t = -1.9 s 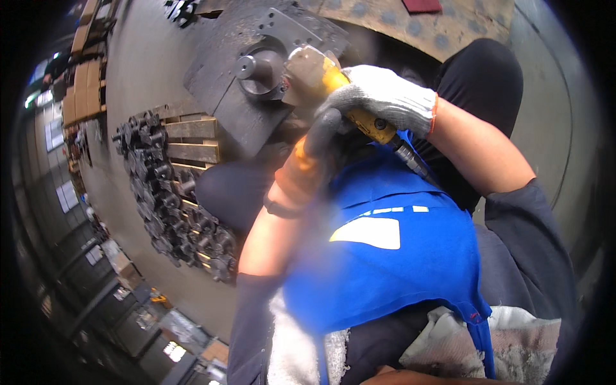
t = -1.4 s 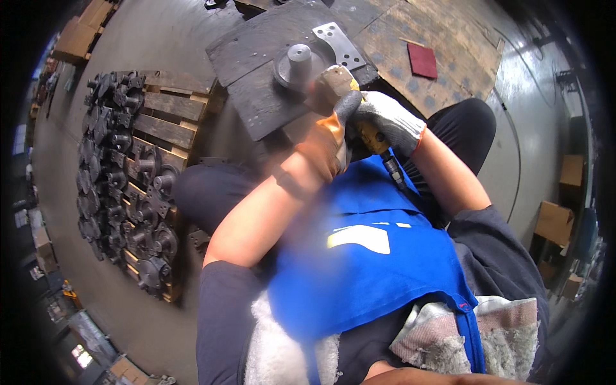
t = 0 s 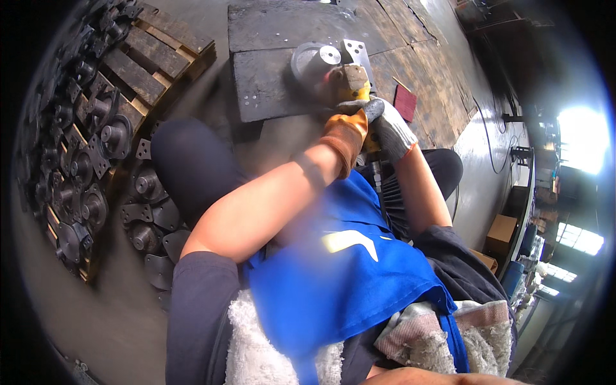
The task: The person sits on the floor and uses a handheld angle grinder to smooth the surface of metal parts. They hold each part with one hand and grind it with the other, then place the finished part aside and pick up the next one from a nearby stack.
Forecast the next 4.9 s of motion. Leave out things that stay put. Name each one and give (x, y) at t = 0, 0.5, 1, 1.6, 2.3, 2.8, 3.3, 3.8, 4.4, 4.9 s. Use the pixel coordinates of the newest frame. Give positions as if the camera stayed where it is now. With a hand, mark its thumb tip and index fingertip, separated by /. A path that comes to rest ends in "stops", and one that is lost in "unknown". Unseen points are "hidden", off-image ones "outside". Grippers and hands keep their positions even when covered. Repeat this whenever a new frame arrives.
yellow pneumatic angle grinder: (364, 108) (395, 99) (387, 85) (388, 144) (380, 158) (388, 156) (386, 151) (406, 137) (377, 122) (373, 120)
left hand: (382, 118)/(367, 115) (406, 125)/(403, 107) (404, 100)/(395, 94) (332, 140)/(314, 132) (297, 75)/(303, 37) (320, 66)/(316, 47) (319, 79)/(299, 94) (401, 131)/(399, 143) (381, 118)/(384, 125) (381, 122)/(379, 122)
right hand: (352, 112)/(342, 108) (394, 104)/(383, 99) (386, 92)/(375, 88) (390, 147)/(372, 141) (381, 160)/(373, 157) (389, 159)/(384, 151) (387, 155)/(378, 149) (409, 139)/(392, 132) (363, 131)/(357, 125) (365, 123)/(359, 117)

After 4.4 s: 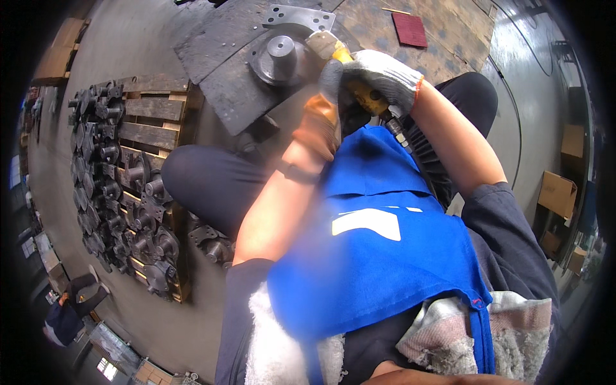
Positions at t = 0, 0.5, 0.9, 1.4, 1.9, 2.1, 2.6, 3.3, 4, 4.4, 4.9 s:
yellow pneumatic angle grinder: (352, 75) (350, 73) (350, 65) (361, 73) (354, 80) (348, 80) (404, 32) (386, 38) (418, 40) (388, 46) (370, 7)
left hand: (339, 74)/(362, 74) (350, 74)/(360, 72) (359, 80)/(368, 70) (356, 85)/(351, 76) (346, 102)/(348, 90) (345, 103)/(343, 85) (323, 61)/(341, 62) (336, 69)/(341, 57) (285, 44)/(261, 38) (236, 55)/(229, 55) (352, 52)/(355, 52)
right hand: (345, 91)/(340, 86) (342, 81)/(338, 76) (348, 80)/(346, 74) (349, 79)/(348, 74) (342, 86)/(338, 83) (338, 87)/(331, 83) (401, 27)/(382, 26) (386, 65)/(371, 46) (409, 43)/(395, 43) (385, 47)/(372, 52) (366, 17)/(350, 19)

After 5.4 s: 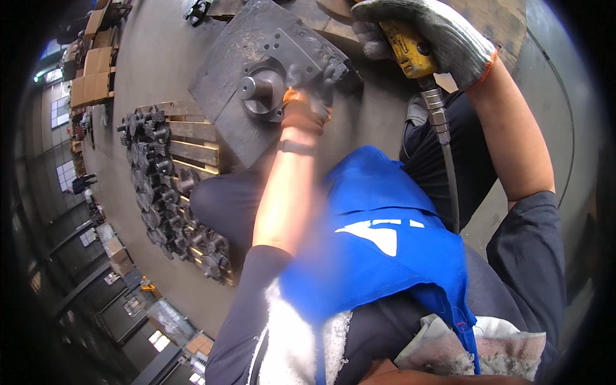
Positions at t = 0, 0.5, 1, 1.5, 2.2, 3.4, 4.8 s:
yellow pneumatic angle grinder: (402, 34) (408, 57) (375, 60) (339, 63) (290, 81) (275, 79) (279, 88)
gray metal spindle part with drilled bracket: (275, 83) (273, 115) (272, 112) (247, 117) stops
left hand: (294, 66)/(313, 63) (285, 137)/(291, 145) (281, 132)/(291, 133) (242, 139)/(241, 144) (270, 94)/(305, 78) (304, 103)/(301, 83) (323, 122)/(314, 110)
right hand: (385, 10)/(355, 17) (395, 31)/(365, 39) (337, 54)/(323, 63) (292, 57)/(294, 69) (289, 97)/(285, 92) (252, 98)/(258, 99) (274, 104)/(271, 109)

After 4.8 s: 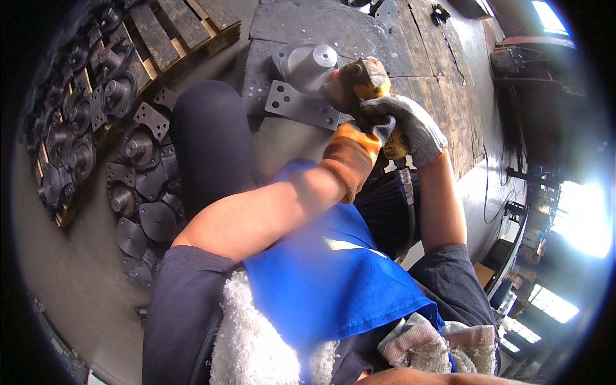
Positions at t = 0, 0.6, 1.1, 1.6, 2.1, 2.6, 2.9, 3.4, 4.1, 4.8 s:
yellow pneumatic angle grinder: (380, 106) (382, 106) (392, 99) (393, 104) (386, 97) (384, 100) (381, 96) (379, 97) (437, 121) (433, 140)
left hand: (366, 150)/(365, 136) (371, 144)/(370, 135) (377, 143)/(381, 129) (403, 149)/(386, 145) (387, 165)/(380, 145) (380, 171)/(376, 145) (386, 143)/(378, 142) (362, 181)/(372, 145) (368, 153)/(367, 122) (292, 105)/(305, 78)
right hand: (380, 114)/(365, 109) (377, 108)/(364, 107) (390, 98)/(378, 97) (386, 110)/(376, 107) (379, 118)/(368, 100) (379, 112)/(368, 102) (377, 102)/(366, 96) (371, 104)/(363, 101) (449, 109)/(430, 97) (451, 136)/(439, 123)

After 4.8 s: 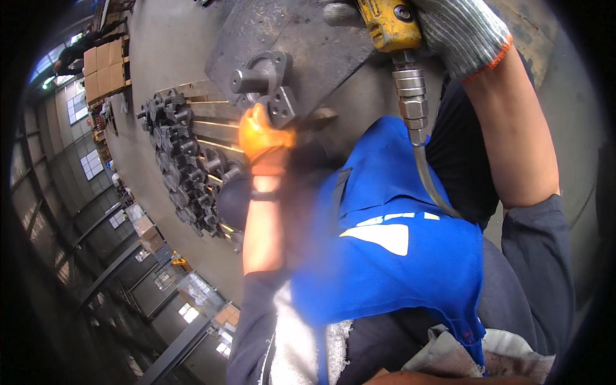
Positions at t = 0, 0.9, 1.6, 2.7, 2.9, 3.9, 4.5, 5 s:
yellow pneumatic angle grinder: (387, 17) outside outside outside outside (310, 23) outside outside
gray metal spindle part with drilled bracket: (268, 85) (213, 97) (222, 51) outside stops
left hand: (284, 122)/(266, 103) (173, 110)/(193, 97) (229, 67)/(214, 45) (123, 19)/(139, 1) (126, 139)/(136, 123) (358, 239)/(357, 235) (386, 243)/(381, 238) (340, 224)/(337, 226)
right hand: outside outside outside outside outside (301, 46)/(309, 33) (322, 4)/(326, 7) outside

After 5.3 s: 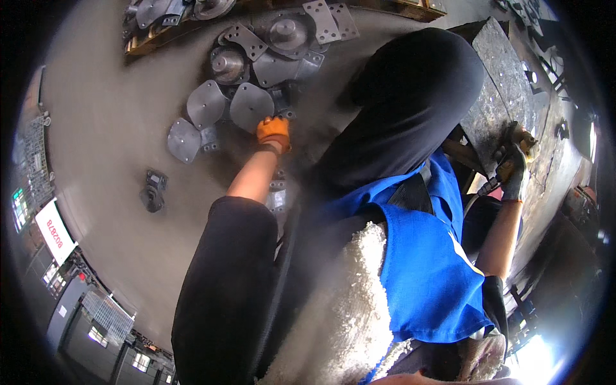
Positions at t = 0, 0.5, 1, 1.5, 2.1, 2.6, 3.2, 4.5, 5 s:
yellow pneumatic angle grinder: (515, 154) (512, 154) (517, 156) (550, 181) (549, 205) (546, 185) (546, 160) (529, 132) (523, 149)
gray metal spindle part with drilled bracket: (287, 146) (264, 164) (251, 84) (473, 1) (464, 71) (499, 91) stops
left hand: (287, 145)/(283, 125) (284, 171)/(280, 162) (255, 79)/(239, 75) (502, 20)/outside (506, 49)/(488, 34) (545, 201)/(531, 191) (551, 158)/(545, 163) (547, 139)/(542, 138) (506, 156)/(511, 142)
right hand: (515, 148)/(509, 143) (514, 145)/(507, 142) (516, 145)/(509, 143) (553, 176)/(548, 166) (553, 202)/(550, 191) (551, 183)/(545, 168) (548, 160)/(541, 148) (518, 133)/(514, 126) (532, 150)/(523, 141)

